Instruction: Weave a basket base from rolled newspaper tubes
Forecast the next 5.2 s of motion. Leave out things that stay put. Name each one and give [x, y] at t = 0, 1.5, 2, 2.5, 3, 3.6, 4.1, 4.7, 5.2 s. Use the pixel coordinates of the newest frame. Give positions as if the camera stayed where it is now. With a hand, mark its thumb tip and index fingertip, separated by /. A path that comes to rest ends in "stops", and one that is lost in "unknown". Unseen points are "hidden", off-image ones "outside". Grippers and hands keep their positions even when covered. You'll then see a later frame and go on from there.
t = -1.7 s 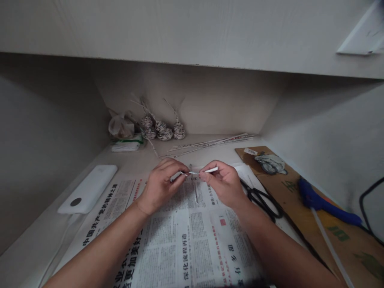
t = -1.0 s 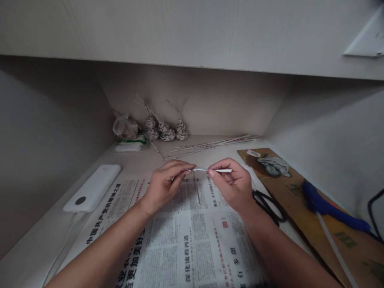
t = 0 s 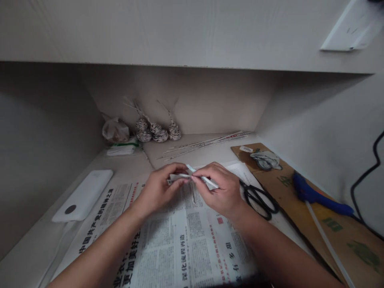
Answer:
rolled newspaper tube: [190, 177] [185, 178] [188, 173] [183, 168] [183, 171] [184, 173] [186, 176] stops
left hand: [186, 179]/[189, 170] [188, 178]/[190, 178] [184, 176]/[184, 175] [181, 172]/[178, 170] [184, 175]/[182, 173] [186, 177]/[184, 176] [186, 180]/[186, 178] stops
right hand: [197, 177]/[193, 177] [193, 180]/[191, 179] [195, 177]/[193, 172] [197, 176]/[197, 172] [193, 178]/[191, 175] [193, 180]/[191, 178] [192, 179]/[190, 184] [192, 180]/[193, 182] [193, 178]/[191, 179]

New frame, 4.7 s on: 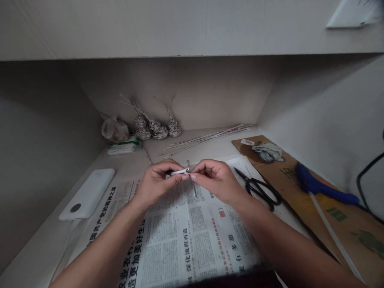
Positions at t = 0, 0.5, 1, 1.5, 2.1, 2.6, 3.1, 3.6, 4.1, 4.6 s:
rolled newspaper tube: [186, 171] [185, 171] [184, 170] [184, 166] [177, 164] [168, 163] [172, 173] stops
left hand: [187, 177]/[185, 174] [187, 175]/[185, 175] [186, 173]/[186, 173] [187, 170]/[187, 171] [184, 167]/[186, 168] [183, 166]/[182, 169] [186, 171]/[185, 175] [189, 172]/[187, 177] stops
right hand: [191, 175]/[193, 177] [193, 173]/[191, 174] [195, 172]/[192, 171] [195, 171]/[190, 168] [191, 175]/[184, 170] [191, 176]/[180, 171] [186, 175]/[186, 172] [194, 175]/[189, 177] [192, 173]/[192, 174] [188, 175]/[188, 174]

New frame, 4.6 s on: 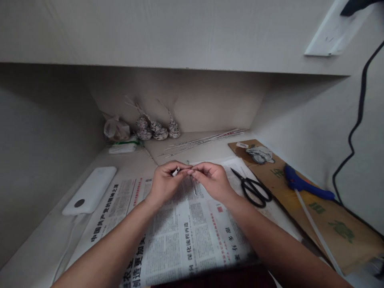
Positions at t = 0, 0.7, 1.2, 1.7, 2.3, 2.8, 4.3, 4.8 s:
blue hot glue gun: [299, 183] [299, 183] [299, 183] [299, 183] [300, 182] [320, 158] [236, 217] [231, 224]
rolled newspaper tube: [178, 170] [183, 179] [185, 184] [184, 185] [183, 184] [184, 183] [185, 185] [187, 185]
left hand: [192, 170]/[191, 169] [191, 174]/[191, 175] [188, 184]/[195, 180] [192, 181]/[194, 178] [195, 178]/[194, 180] [194, 176]/[193, 178] [196, 179]/[195, 181] [197, 180]/[196, 183]
right hand: [191, 172]/[190, 172] [200, 187]/[199, 177] [185, 186]/[184, 183] [191, 190]/[187, 186] [317, 194]/[305, 178] [308, 168]/[301, 167] [231, 232]/[229, 222] [228, 231]/[223, 216]

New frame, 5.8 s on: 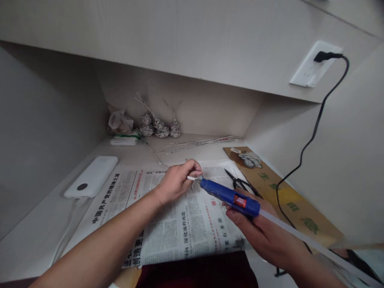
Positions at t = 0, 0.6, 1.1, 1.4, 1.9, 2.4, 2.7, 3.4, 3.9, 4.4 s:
blue hot glue gun: [230, 198] [230, 206] [229, 211] [231, 207] [230, 203] [226, 201] [229, 205] [260, 178] [284, 185] [290, 182]
rolled newspaper tube: [191, 178] [193, 175] [192, 176] [192, 176] [193, 178] [193, 178] [196, 177] [191, 171] [189, 171] [187, 169]
right hand: [231, 209]/[231, 214] [235, 210]/[235, 208] [233, 216]/[232, 212] [232, 212]/[232, 209] [231, 210]/[233, 210] [230, 208]/[235, 210] [241, 207]/[235, 201] [262, 184]/[263, 181] [287, 189]/[287, 186] [204, 176]/[200, 174]

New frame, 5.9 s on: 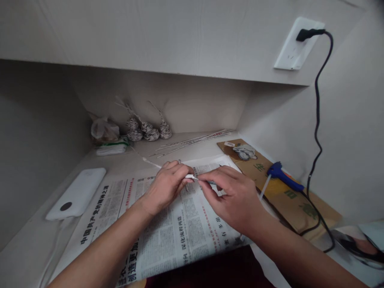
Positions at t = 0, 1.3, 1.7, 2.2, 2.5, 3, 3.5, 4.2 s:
rolled newspaper tube: [191, 177] [197, 180] stops
left hand: [194, 181]/[193, 178] [194, 185]/[198, 181] [194, 185]/[197, 186] [194, 184]/[198, 183] stops

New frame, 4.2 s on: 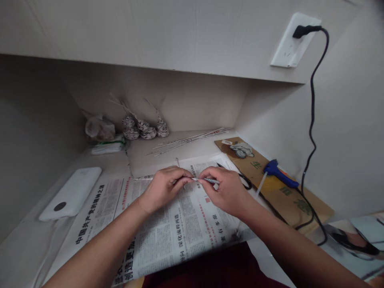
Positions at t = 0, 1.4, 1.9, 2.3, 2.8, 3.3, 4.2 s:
rolled newspaper tube: [195, 179] [194, 178] [191, 181] [189, 190] [182, 188] [176, 190] [189, 177]
thin rolled paper stick: [178, 162] [178, 162] [178, 162] [178, 162] [178, 162] [181, 172] [261, 194]
left hand: [191, 180]/[193, 180] [190, 179]/[191, 177] [189, 183]/[192, 176] [186, 190]/[186, 190] [177, 188]/[178, 190] [171, 191]/[172, 192] [188, 178]/[189, 177]
right hand: [203, 181]/[200, 181] [201, 182]/[199, 181] [196, 184]/[197, 184] [193, 191]/[194, 194] [187, 186]/[193, 192] [181, 178]/[185, 178] [213, 179]/[207, 175]

